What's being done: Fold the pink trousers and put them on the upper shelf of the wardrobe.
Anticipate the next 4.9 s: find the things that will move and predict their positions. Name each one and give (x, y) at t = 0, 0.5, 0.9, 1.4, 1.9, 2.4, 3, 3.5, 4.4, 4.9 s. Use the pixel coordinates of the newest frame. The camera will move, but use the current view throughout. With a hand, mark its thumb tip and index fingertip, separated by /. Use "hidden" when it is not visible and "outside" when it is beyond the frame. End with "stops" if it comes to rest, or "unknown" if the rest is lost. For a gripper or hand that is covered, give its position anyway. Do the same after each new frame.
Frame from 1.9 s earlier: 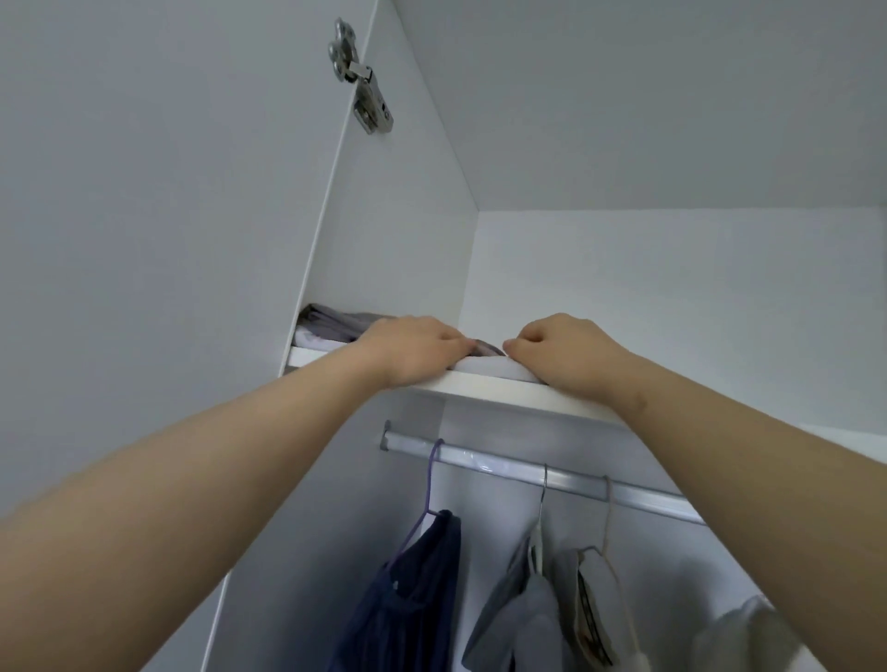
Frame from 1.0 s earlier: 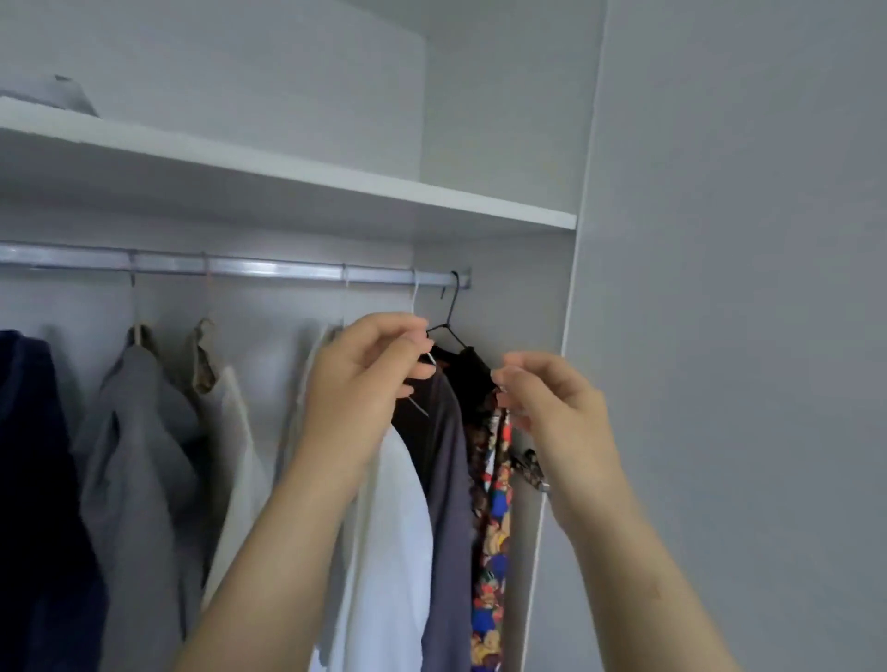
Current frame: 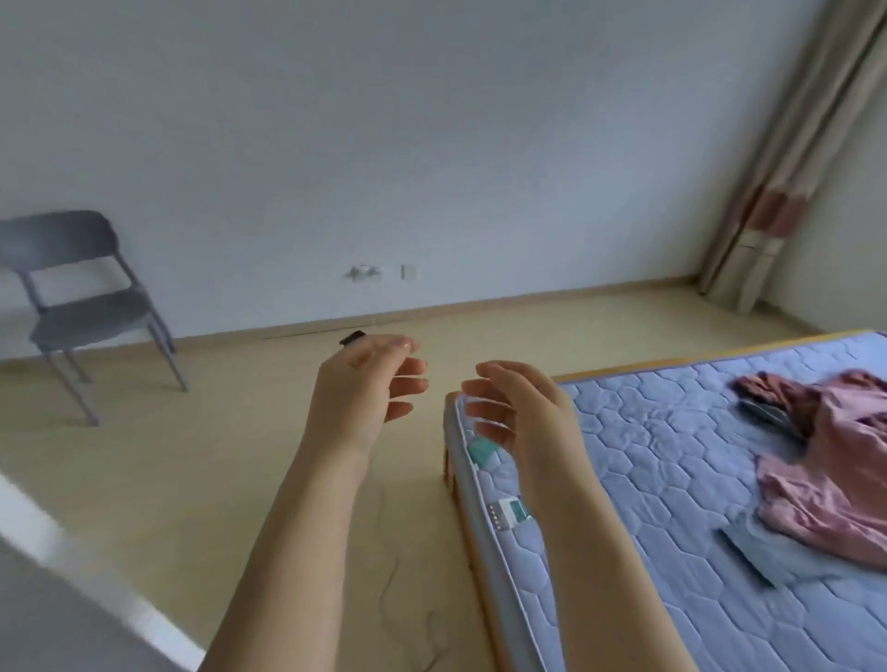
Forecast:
left hand: (409, 336)/(428, 344) (592, 332)/(613, 337) (517, 314)/(532, 316) (408, 235)/(417, 236) (382, 214)/(388, 216) (446, 182)/(451, 185) (566, 181)/(568, 182) (687, 207)/(688, 207) (880, 272)/(883, 278) (880, 334)/(877, 331)
right hand: (487, 369)/(476, 370) (669, 383)/(661, 381) (590, 368)/(583, 366) (446, 267)/(442, 265) (406, 223)/(403, 222) (459, 189)/(456, 187) (578, 196)/(576, 194) (695, 224)/(692, 220) (849, 293)/(850, 287) (844, 345)/(848, 339)

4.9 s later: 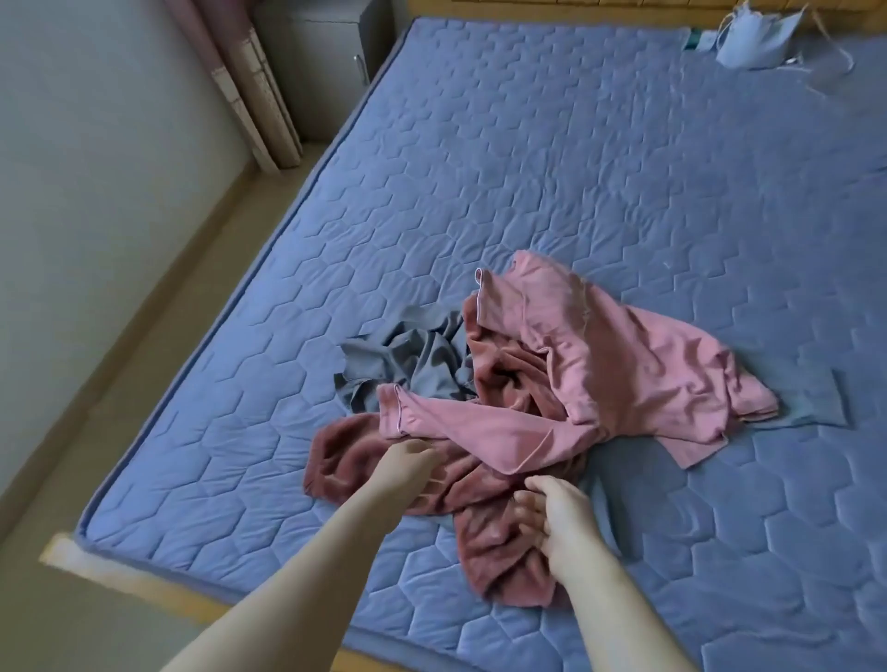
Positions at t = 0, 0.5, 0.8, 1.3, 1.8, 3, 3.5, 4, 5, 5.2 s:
pink fleece trousers: (478, 482) (478, 482) (479, 490) (487, 452) (514, 407) (463, 139) (455, 440) (453, 465) (474, 396) (472, 412)
left hand: (443, 453)/(448, 458) (477, 454)/(474, 455) (464, 488)/(466, 455) (448, 426)/(442, 423) (443, 253)/(459, 262) unknown
right hand: (529, 482)/(523, 483) (533, 473)/(532, 472) (495, 495)/(529, 490) (520, 472)/(519, 467) (600, 337)/(596, 325) unknown

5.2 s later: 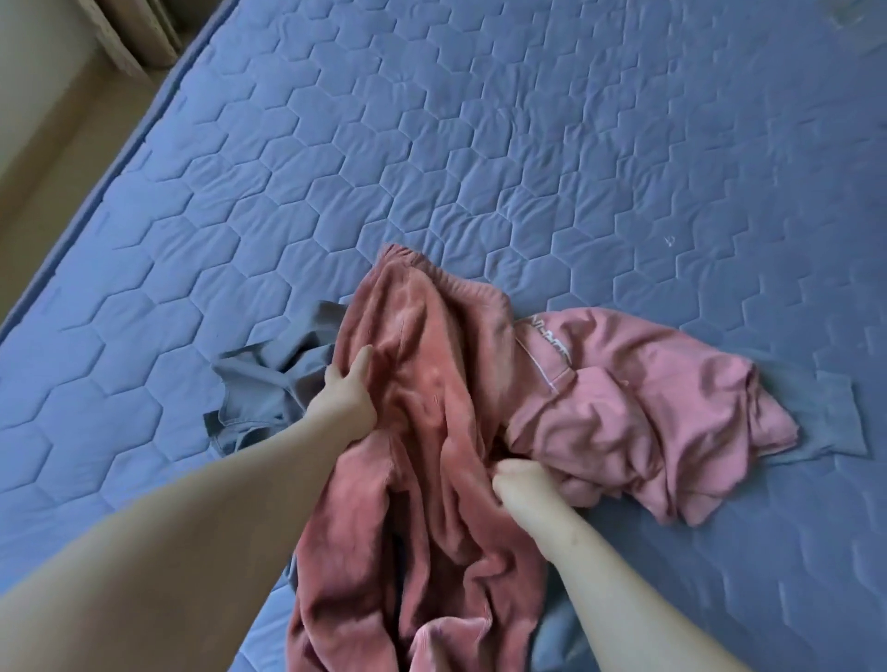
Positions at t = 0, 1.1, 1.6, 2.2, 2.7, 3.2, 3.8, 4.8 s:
pink fleece trousers: (423, 478) (419, 535) (423, 656) hidden hidden hidden hidden hidden
left hand: (371, 408)/(367, 343) (438, 399)/(427, 381) (489, 515)/(490, 478) unknown
right hand: (499, 488)/(488, 496) (486, 409)/(498, 404) (516, 446)/(508, 416) unknown

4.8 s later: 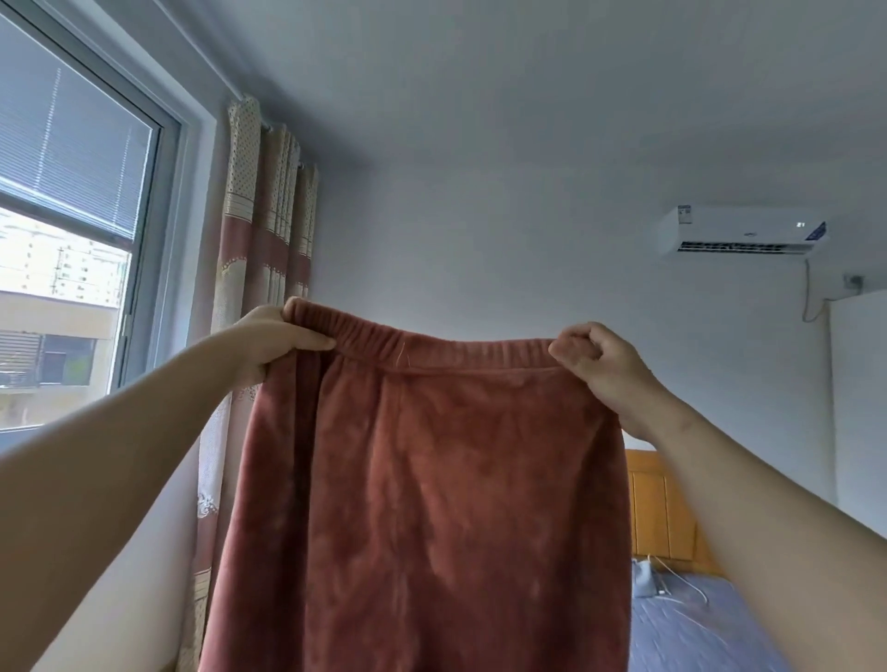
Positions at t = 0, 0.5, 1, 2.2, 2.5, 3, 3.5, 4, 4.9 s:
pink fleece trousers: (430, 506) (419, 515) (444, 527) (481, 579) (479, 563) (443, 556) (456, 578) (461, 571) outside
left hand: (332, 351)/(332, 338) (322, 370)/(358, 365) (343, 392)/(365, 384) (479, 416)/(485, 379) (461, 419)/(455, 364) (421, 406)/(429, 367) (435, 429)/(434, 407) (436, 404)/(425, 398) (656, 446)/(667, 451)
right hand: (543, 342)/(550, 338) (579, 362)/(592, 347) (602, 367)/(590, 353) (518, 403)/(490, 407) (528, 391)/(502, 381) (493, 478)/(521, 477) (487, 479)/(483, 468) (496, 439)/(505, 421) (840, 483)/(827, 473)

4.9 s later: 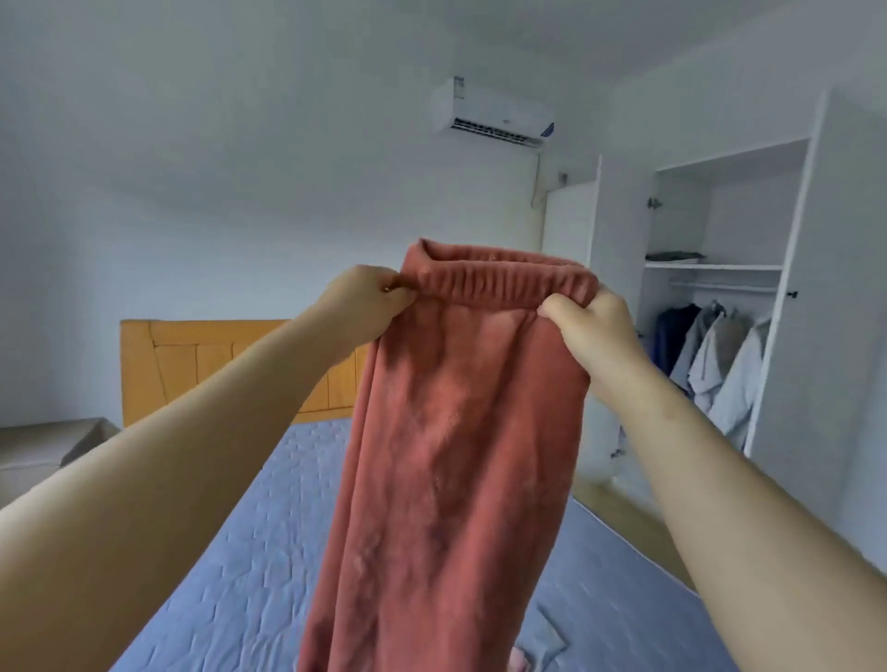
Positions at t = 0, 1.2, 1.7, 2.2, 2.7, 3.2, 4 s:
pink fleece trousers: (450, 464) (728, 358) (737, 430) (728, 439) (758, 455) outside (685, 658)
left hand: (407, 288)/(417, 292) (653, 276)/(663, 263) (653, 272)/(664, 287) (667, 282)/(670, 281) (652, 357)/(666, 363) (622, 652)/(635, 652) (633, 561)/(617, 540)
right hand: (536, 301)/(529, 293) (750, 256)/(779, 252) (766, 280)/(796, 285) (763, 301)/(783, 302) (759, 410)/(770, 397) outside (714, 593)/(714, 587)

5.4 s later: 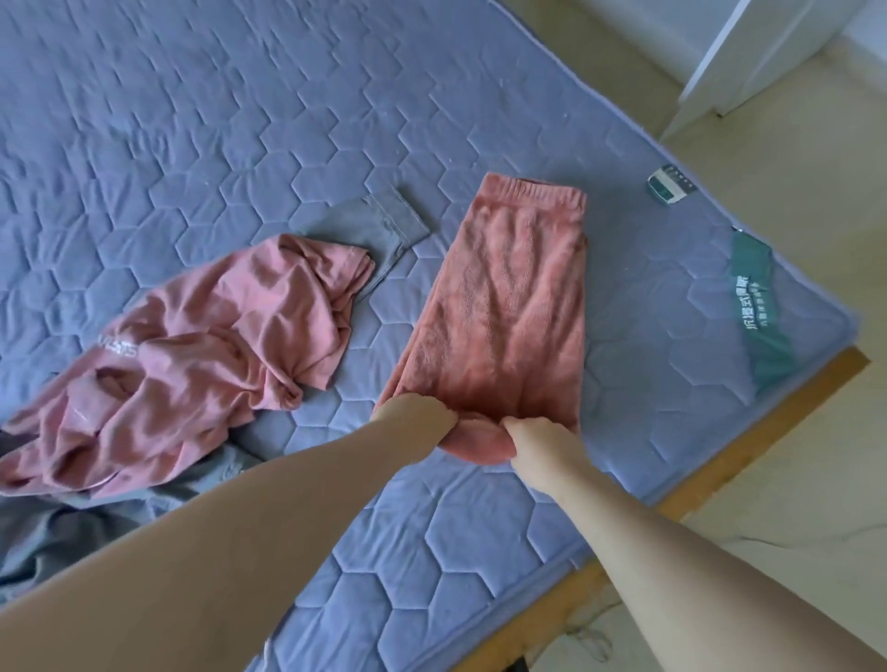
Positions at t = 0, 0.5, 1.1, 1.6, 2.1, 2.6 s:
pink fleece trousers: (502, 326) (456, 490) (493, 392) (497, 401) (494, 375) (494, 375)
left hand: (430, 428)/(455, 412) (354, 598)/(374, 551) (462, 275)/(463, 283) (465, 336)/(431, 295) (496, 342)/(501, 302) (489, 353)/(483, 321)
right hand: (515, 443)/(500, 429) (471, 651)/(475, 600) (576, 316)/(598, 329) (565, 350)/(577, 357) (536, 325)/(558, 288) (501, 347)/(519, 326)

